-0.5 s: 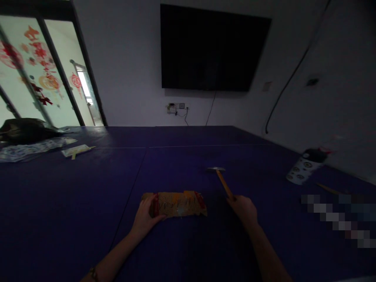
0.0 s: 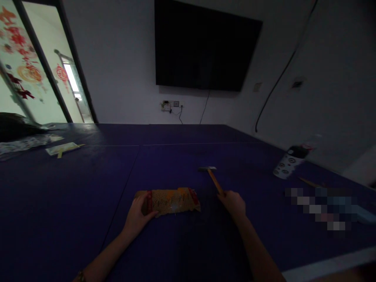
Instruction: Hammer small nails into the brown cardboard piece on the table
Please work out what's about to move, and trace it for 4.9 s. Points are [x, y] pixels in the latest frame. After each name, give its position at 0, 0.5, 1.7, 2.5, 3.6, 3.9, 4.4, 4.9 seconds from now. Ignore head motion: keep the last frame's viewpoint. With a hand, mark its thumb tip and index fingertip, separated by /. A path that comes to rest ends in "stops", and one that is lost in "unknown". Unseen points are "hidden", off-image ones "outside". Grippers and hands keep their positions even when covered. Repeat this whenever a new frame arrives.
brown cardboard piece with nails: [169, 201] [168, 201] [169, 200] [169, 201] [168, 200] [171, 202] [174, 204] [175, 209]
left hand: [155, 211]/[150, 193] [154, 208]/[149, 194] [154, 208]/[149, 193] [155, 209]/[150, 193] [169, 233]/[166, 224] [167, 226]/[161, 225] [162, 216]/[159, 216] [160, 214]/[159, 215]
right hand: [219, 196]/[222, 198] [218, 195]/[223, 198] [217, 192]/[221, 193] [219, 192]/[220, 192] [197, 183]/[191, 189] [199, 182]/[194, 192] [195, 185]/[192, 198] [192, 187]/[191, 205]

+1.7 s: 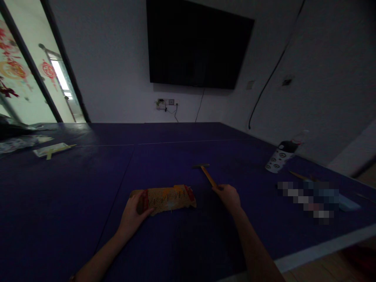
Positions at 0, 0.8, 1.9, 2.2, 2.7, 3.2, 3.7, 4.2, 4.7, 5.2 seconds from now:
brown cardboard piece with nails: [165, 198] [166, 199] [165, 198] [167, 200] [171, 202] [172, 207] [171, 210] [172, 211] [172, 211] [177, 210]
left hand: [151, 207]/[145, 192] [151, 207]/[146, 192] [166, 230]/[163, 222] [164, 224]/[157, 223] [159, 214]/[156, 214] [156, 212]/[156, 213] [157, 213]/[158, 203] [151, 203]/[156, 206] [148, 199]/[160, 204] [162, 210]/[162, 209]
right hand: [213, 188]/[216, 188] [214, 188]/[215, 188] [193, 180]/[187, 186] [195, 179]/[190, 189] [191, 182]/[189, 195] [188, 184]/[188, 202] [187, 187]/[186, 206] [187, 186]/[184, 199] [210, 171]/[207, 178] [223, 175]/[218, 178]

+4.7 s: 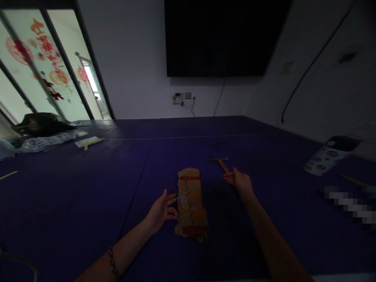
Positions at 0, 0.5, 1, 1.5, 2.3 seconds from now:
brown cardboard piece with nails: [191, 204] [194, 204] [197, 201] [211, 192] [222, 187]
left hand: [166, 190]/[177, 196] [179, 202]/[179, 200] [186, 199]/[191, 201] [201, 187]/[207, 189] [215, 182]/[221, 182]
right hand: [231, 168]/[227, 175] [245, 173]/[239, 176] stops

